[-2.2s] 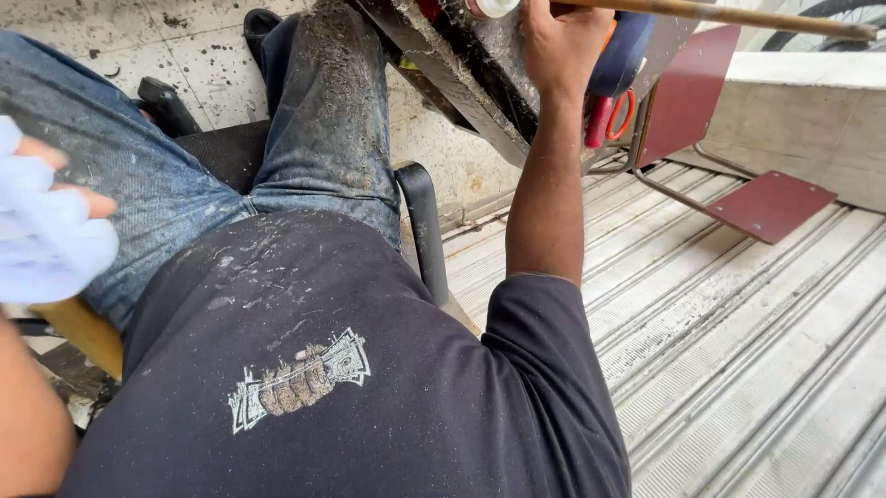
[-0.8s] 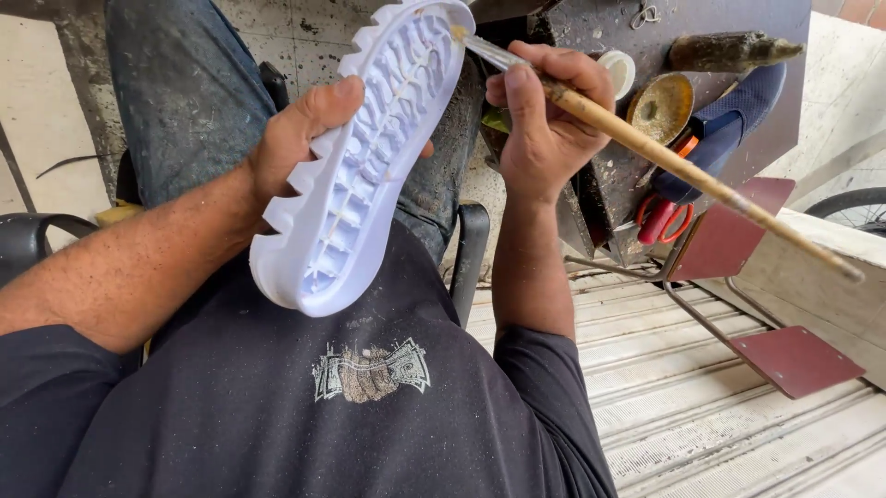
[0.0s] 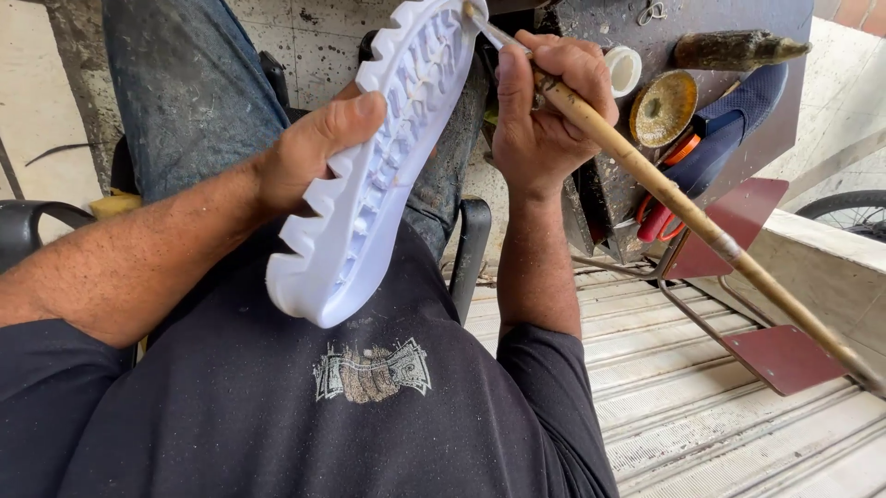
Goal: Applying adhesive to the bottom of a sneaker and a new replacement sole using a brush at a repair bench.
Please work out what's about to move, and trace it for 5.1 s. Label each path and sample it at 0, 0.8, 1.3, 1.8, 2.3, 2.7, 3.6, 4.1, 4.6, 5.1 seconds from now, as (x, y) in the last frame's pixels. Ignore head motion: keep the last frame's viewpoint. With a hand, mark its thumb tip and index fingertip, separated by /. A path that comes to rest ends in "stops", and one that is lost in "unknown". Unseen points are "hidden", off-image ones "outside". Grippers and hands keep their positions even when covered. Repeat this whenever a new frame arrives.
white rubber shoe sole: (377, 159) (368, 156) (397, 153) (357, 158) (348, 144) (354, 146) (358, 145) (357, 158) (382, 181) (407, 167)
long wooden-handled brush: (664, 191) (588, 200) (678, 146) (589, 215) (657, 181) (650, 180) (646, 198) (628, 212) (804, 200) (804, 155)
left hand: (377, 102)/(441, 109) (362, 87)/(440, 109) (395, 144)/(420, 33) (349, 56)/(445, 99) (334, 31)/(436, 71) (343, 40)/(438, 73) (347, 64)/(422, 88) (344, 83)/(429, 92) (368, 98)/(431, 146) (330, 107)/(389, 131)
right hand: (514, 52)/(536, 63) (484, 73)/(510, 76) (522, 69)/(530, 86) (453, 99)/(478, 100) (514, 38)/(536, 54) (495, 56)/(514, 67) (457, 102)/(474, 114) (436, 136)/(456, 142) (694, 123)/(698, 134) (672, 85)/(673, 103)

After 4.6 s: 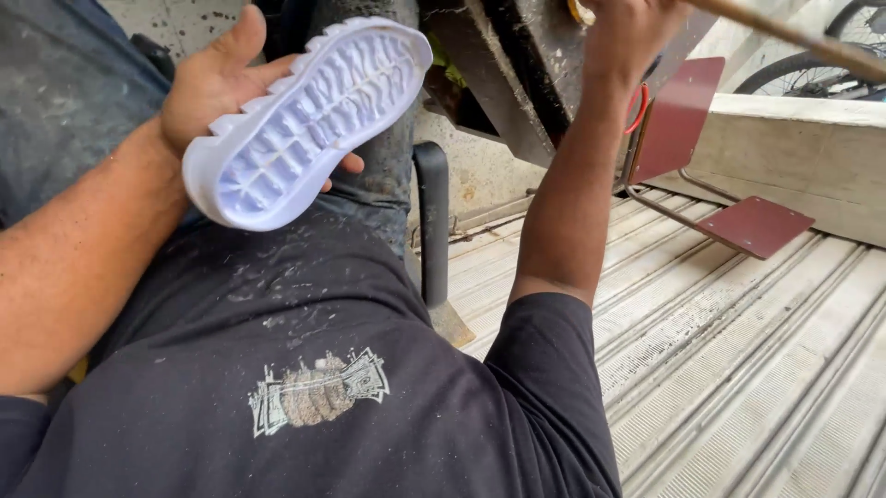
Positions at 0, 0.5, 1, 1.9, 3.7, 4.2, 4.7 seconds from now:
white rubber shoe sole: (307, 125) (333, 100) (300, 55) (299, 61) hidden hidden hidden
long wooden-handled brush: (775, 30) outside (632, 48) (523, 102) (537, 129) (537, 105) outside
left hand: (253, 14)/(353, 68) (201, 28)/(299, 64) (272, 161)/(236, 12) (280, 128)/(240, 21) unknown
right hand: outside outside outside/(604, 3) (378, 44)/(395, 39) (356, 68)/(370, 78) (364, 30)/(389, 50) outside

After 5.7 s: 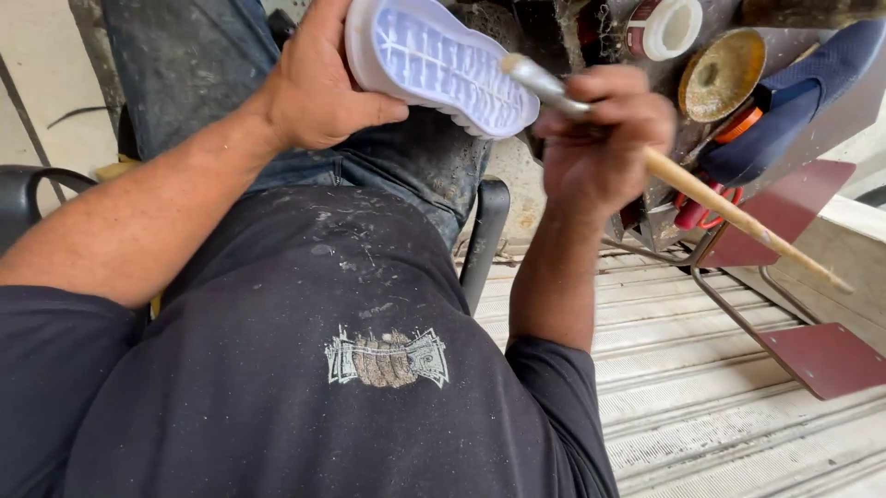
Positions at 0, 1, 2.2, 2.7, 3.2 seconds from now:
white rubber shoe sole: (440, 66) (432, 100) hidden hidden (366, 154)
long wooden-handled brush: (678, 177) (705, 199) (581, 208) (644, 180) (573, 281)
left hand: (403, 108)/(387, 2) outside/(409, 28) unknown
right hand: (632, 117)/(607, 113) (513, 70)/(512, 96) (477, 116)/(474, 134) (469, 93)/(482, 106) (397, 231)/(408, 230)

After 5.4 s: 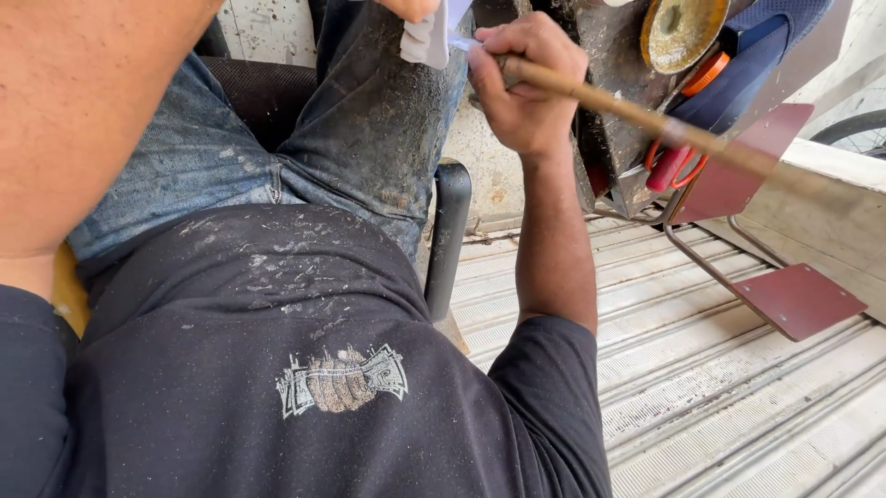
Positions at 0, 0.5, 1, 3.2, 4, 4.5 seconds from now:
white rubber shoe sole: hidden hidden (400, 25) hidden outside (385, 21)
long wooden-handled brush: (651, 125) (603, 168) (660, 69) (766, 118) (813, 37) (688, 129)
right hand: (475, 38)/(487, 47) (509, 39)/(512, 52) (483, 44)/(499, 53) outside/(661, 4) outside (650, 76)/(599, 69)

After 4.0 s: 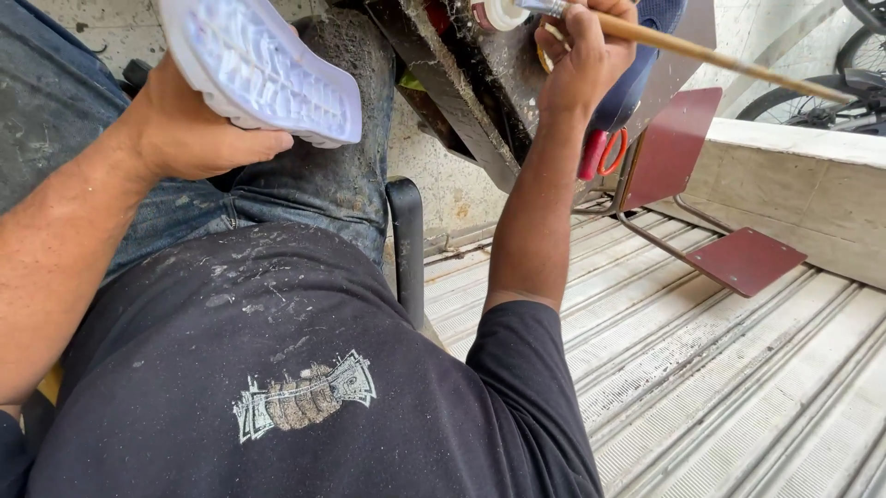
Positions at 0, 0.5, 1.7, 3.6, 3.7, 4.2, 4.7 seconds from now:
white rubber shoe sole: (263, 69) (299, 87) (296, 140) (283, 123) (277, 126) (321, 87) (289, 84)
long wooden-handled brush: (678, 47) (572, 142) (503, 124) (428, 248) (501, 100) (704, 116) (701, 47)
left hand: (279, 139)/(282, 93) (307, 128)/(282, 25) (302, 98)/(296, 129) (337, 51)/(355, 32) (331, 64)/(352, 43) (316, 142)/(290, 119) (267, 156)/(246, 5)
right hand: (576, 13)/(589, 13) (531, 103)/(491, 103) (378, 118)/(408, 132) (320, 157)/(345, 150) (343, 87)/(367, 93) (577, 40)/(582, 39) (564, 2)/(576, 22)

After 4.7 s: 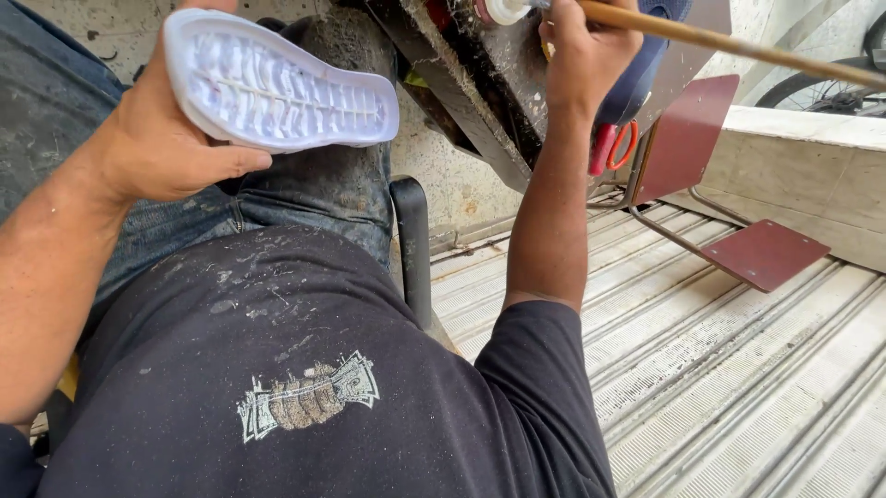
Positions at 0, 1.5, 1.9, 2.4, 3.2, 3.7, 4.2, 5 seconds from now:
white rubber shoe sole: (280, 90) (321, 119) (266, 141) (258, 142) (273, 143) (269, 158) (233, 160) (276, 157)
long wooden-handled brush: (706, 39) (556, 176) (586, 93) outside (493, 48) (705, 106) (706, 26) (611, 85)
left hand: (260, 163)/(233, 12) (294, 163)/(323, 6) (168, 25)/(317, 53) outside/(289, 1) outside/(253, 55) (256, 24)/(239, 73) (146, 6)/(266, 9) outside/(341, 22)
right hand: outside/(575, 16) (353, 78)/(383, 74) (316, 1)/(341, 10) outside (354, 2)/(370, 17) outside outside/(564, 28) (569, 33)/(521, 33)

